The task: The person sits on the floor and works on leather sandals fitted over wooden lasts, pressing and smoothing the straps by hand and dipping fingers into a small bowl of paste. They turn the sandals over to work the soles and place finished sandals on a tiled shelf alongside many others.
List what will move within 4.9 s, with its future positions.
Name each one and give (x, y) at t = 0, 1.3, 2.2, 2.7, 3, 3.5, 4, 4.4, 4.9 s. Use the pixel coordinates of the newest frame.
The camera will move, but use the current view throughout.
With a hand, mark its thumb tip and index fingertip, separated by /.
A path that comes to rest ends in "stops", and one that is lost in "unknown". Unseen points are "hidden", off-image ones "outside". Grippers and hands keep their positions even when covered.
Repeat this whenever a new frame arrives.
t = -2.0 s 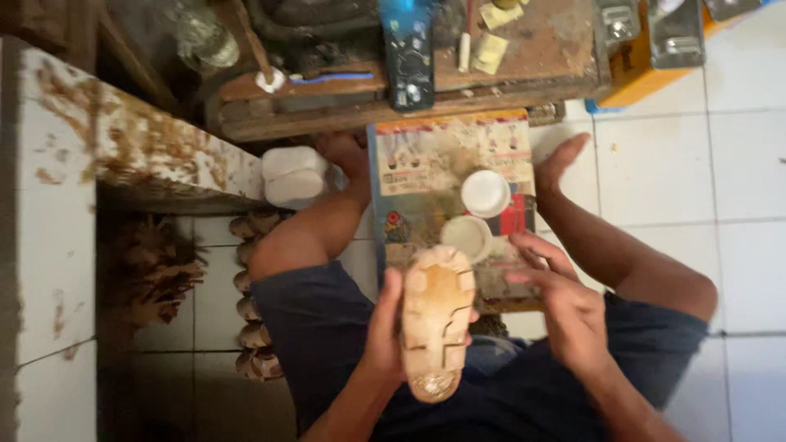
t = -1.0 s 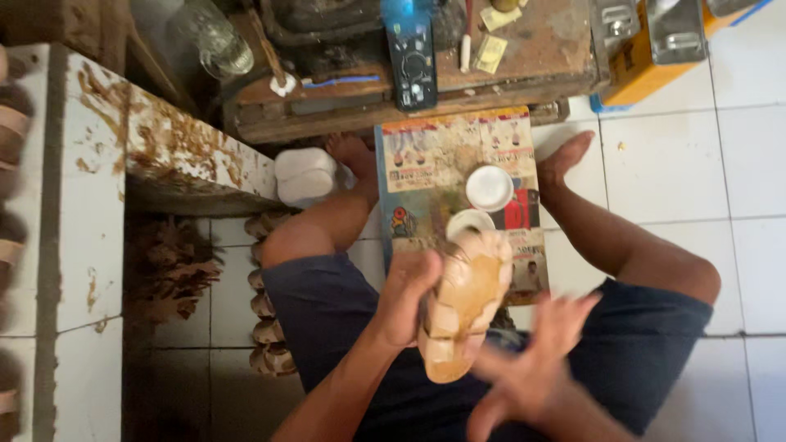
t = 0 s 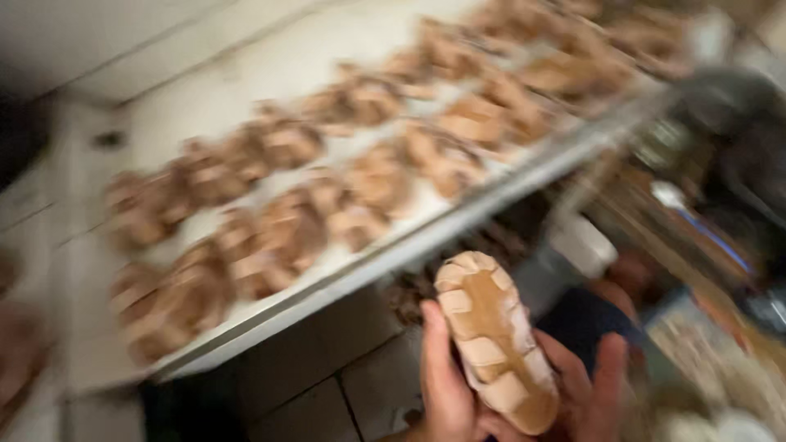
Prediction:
tan leather sandal on a wooden last: (495, 341) outside hidden hidden hidden hidden hidden hidden hidden
tan leather sandal on a wooden last: (418, 302) (418, 302) (418, 302) (420, 299) (423, 293) (651, 361) outside outside outside
left hand: (419, 305)/(491, 287) (293, 324)/(289, 322) (480, 270)/(477, 280) (455, 274)/(436, 280) (446, 259)/(437, 269) (699, 402)/(710, 348) outside outside outside
right hand: (554, 351)/(536, 326) (1, 260)/outside (724, 441)/(763, 429) outside (664, 441)/(703, 425) outside outside outside outside

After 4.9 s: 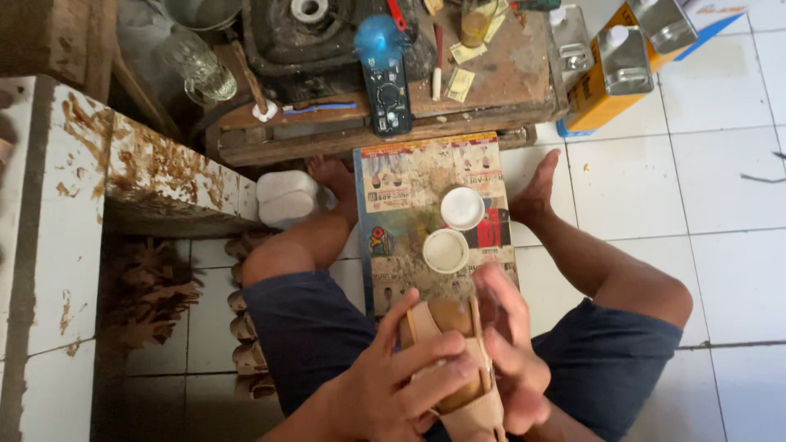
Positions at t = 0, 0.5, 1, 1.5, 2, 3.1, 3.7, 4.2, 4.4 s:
tan leather sandal on a wooden last: (454, 366) (457, 368) (448, 361) (458, 368) (458, 361) (465, 341) (465, 333) (403, 304) (390, 306)
left hand: (449, 394)/(464, 375) (456, 399)/(472, 374) (453, 400)/(483, 431) (479, 417)/(491, 435) (470, 393)/(475, 408) (464, 353)/(471, 329) (465, 350)/(469, 318) (399, 327)/(396, 284) (395, 331)/(376, 283)
right hand: (544, 413)/(493, 346) (547, 391)/(485, 320) (555, 440)/(494, 374) (561, 436)/(488, 372) outside/(493, 370) (527, 389)/(479, 329) (539, 403)/(485, 332) (438, 277)/(444, 244) (444, 273)/(449, 248)

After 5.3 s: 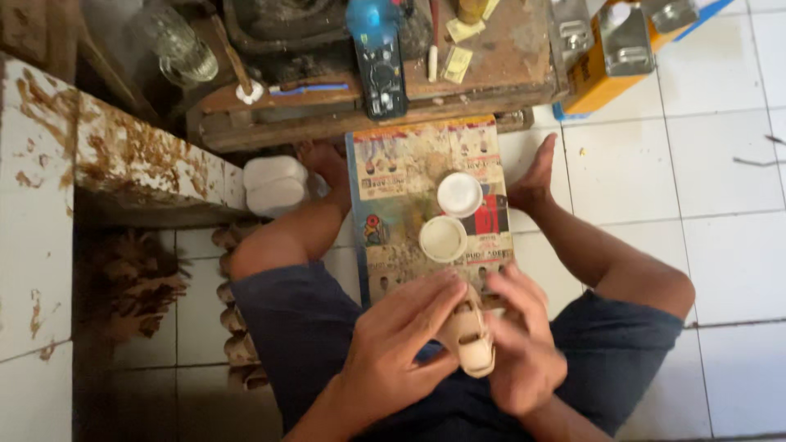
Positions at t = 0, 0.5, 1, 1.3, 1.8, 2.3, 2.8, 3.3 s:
tan leather sandal on a wooden last: (464, 329) (469, 328) (477, 343) (478, 357) (477, 365) (480, 351) (468, 334) (458, 321)
left hand: (462, 343)/(460, 283) (477, 363)/(463, 277) (490, 386)/(487, 301) (499, 387)/(497, 320) (492, 364)/(502, 327) (489, 333)/(496, 306) (467, 303)/(478, 291) (452, 286)/(467, 278)
right hand: (529, 363)/(482, 313) (545, 401)/(503, 338) (531, 375)/(508, 326) (540, 383)/(508, 314) (545, 378)/(508, 312) (566, 412)/(497, 335) (551, 412)/(501, 345) (540, 440)/(494, 356)

